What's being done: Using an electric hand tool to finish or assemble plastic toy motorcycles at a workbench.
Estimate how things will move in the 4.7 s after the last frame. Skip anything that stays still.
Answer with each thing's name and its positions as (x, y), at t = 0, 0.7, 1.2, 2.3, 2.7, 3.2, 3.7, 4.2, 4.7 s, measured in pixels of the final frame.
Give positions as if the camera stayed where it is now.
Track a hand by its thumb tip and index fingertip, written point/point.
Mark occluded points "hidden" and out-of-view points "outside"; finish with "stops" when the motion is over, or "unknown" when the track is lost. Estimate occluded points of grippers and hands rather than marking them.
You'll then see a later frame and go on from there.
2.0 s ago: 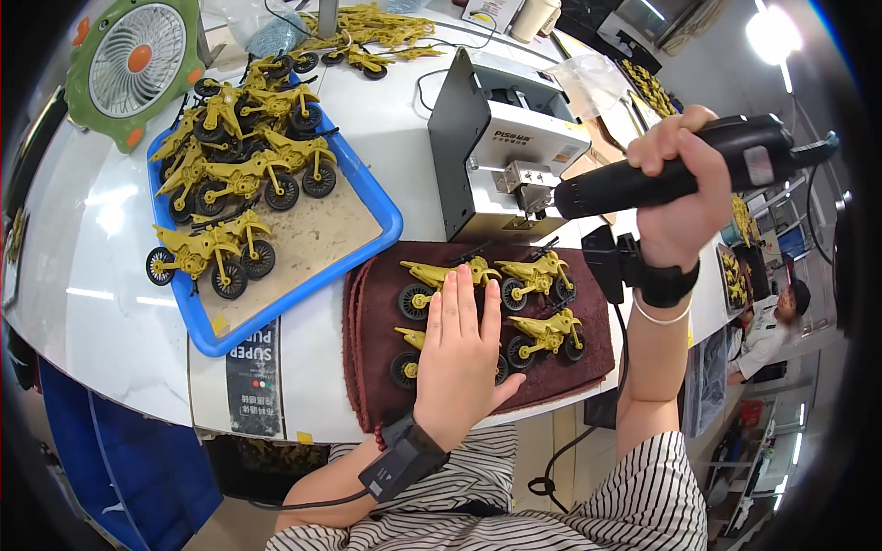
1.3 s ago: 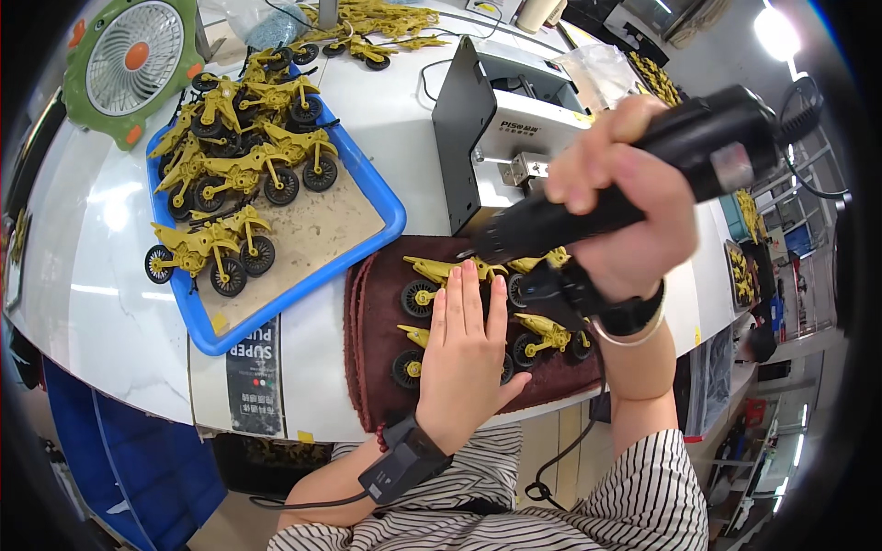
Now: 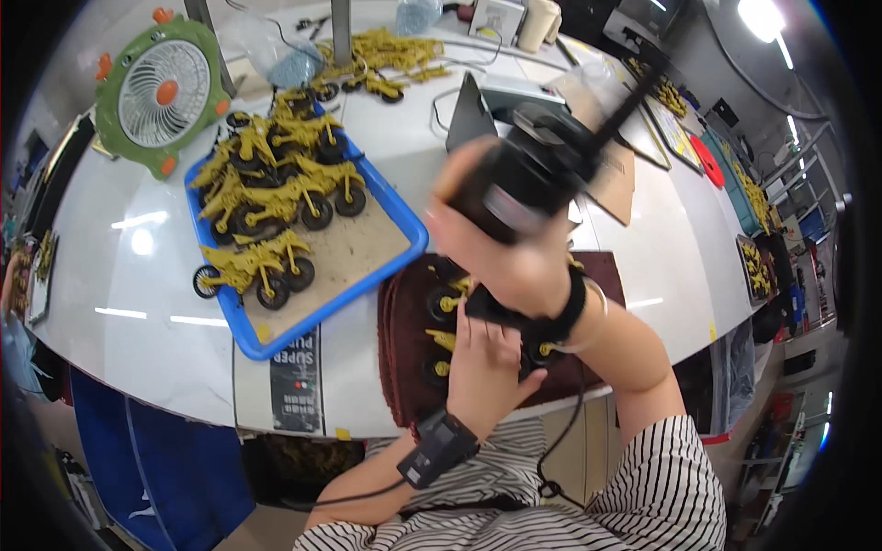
black electric screwdriver: (521, 176) (684, 271) (637, 279) stops
yellow toy motorcycle: (455, 292) (455, 292) (444, 304) (435, 398) (425, 398) (425, 398) (413, 408) (410, 405) (428, 391)
yellow toy motorcycle: (449, 353) (449, 353) (449, 353) (451, 368) (450, 386) (447, 386) (432, 397) (422, 394) (428, 373)
yellow toy motorcycle: (557, 278) (557, 278) (557, 278) (583, 293) (621, 388) (549, 390) (553, 412) (542, 417) (548, 410)
yellow toy motorcycle: (547, 347) (547, 347) (547, 347) (547, 347) (547, 347) (532, 362) (537, 397) (530, 398) (521, 393)
left hand: (541, 377)/(514, 318) (478, 350)/(458, 268) (465, 319)/(462, 285) (448, 410)/(445, 387) (429, 412)/(432, 403) (425, 411)/(429, 409) (429, 421)/(425, 410) (418, 416)/(415, 407) (425, 401)/(419, 386)
right hand: (446, 215)/(459, 183) (687, 234)/(677, 227) (633, 267)/(656, 231) (608, 308)/(608, 293) (653, 385)/(648, 364) (556, 393)/(574, 361) (562, 423)/(593, 396) (569, 418)/(581, 398) (551, 413)/(568, 378)

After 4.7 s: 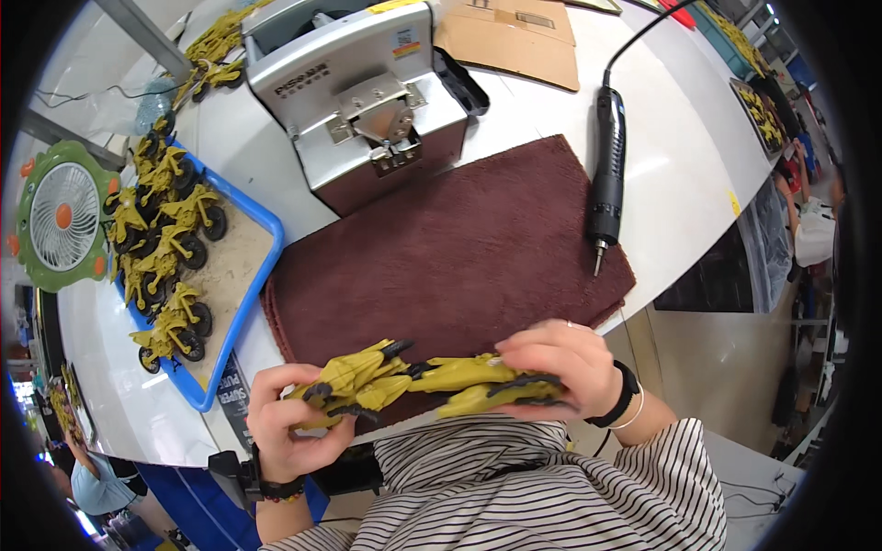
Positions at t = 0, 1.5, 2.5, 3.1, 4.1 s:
black electric screwdriver: (606, 168) (607, 174) (745, 281) (703, 306) (617, 313)
yellow toy motorcycle: (351, 397) (400, 382) (541, 328) (522, 322) (533, 329)
yellow toy motorcycle: (358, 369) (364, 321) (392, 346) stops
yellow toy motorcycle: (499, 395) (444, 219) stops
yellow toy motorcycle: (466, 372) (445, 251) stops
left hand: (351, 410)/(317, 408) (346, 348)/(331, 300) (517, 358)/(543, 302) (520, 368)/(517, 309) (524, 361)/(522, 315)
right hand: (507, 395)/(512, 353) (597, 138)/(636, 165) (820, 283)/(818, 214) (798, 320)/(797, 241) (634, 346)/(678, 258)

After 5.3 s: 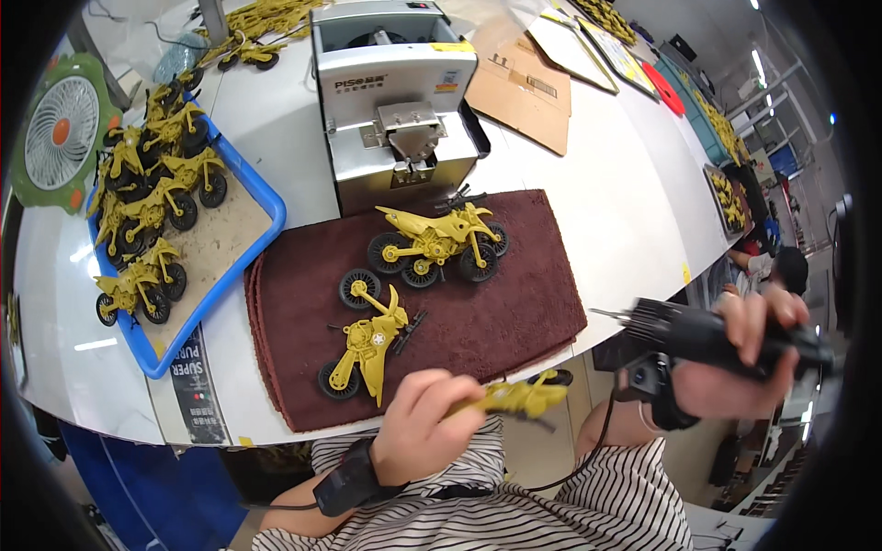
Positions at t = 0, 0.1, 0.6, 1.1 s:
black electric screwdriver: (717, 337) (684, 323) (630, 325) (627, 326)
yellow toy motorcycle: (503, 399) (471, 417) (422, 391) (403, 368)
left hand: (469, 410)/(471, 406) (450, 431)/(444, 431) (413, 419)/(369, 404) (402, 390)/(377, 354)
right hand: (788, 366)/(799, 312) (750, 325)/(750, 277) (676, 306)/(670, 277) (674, 309)/(672, 282)

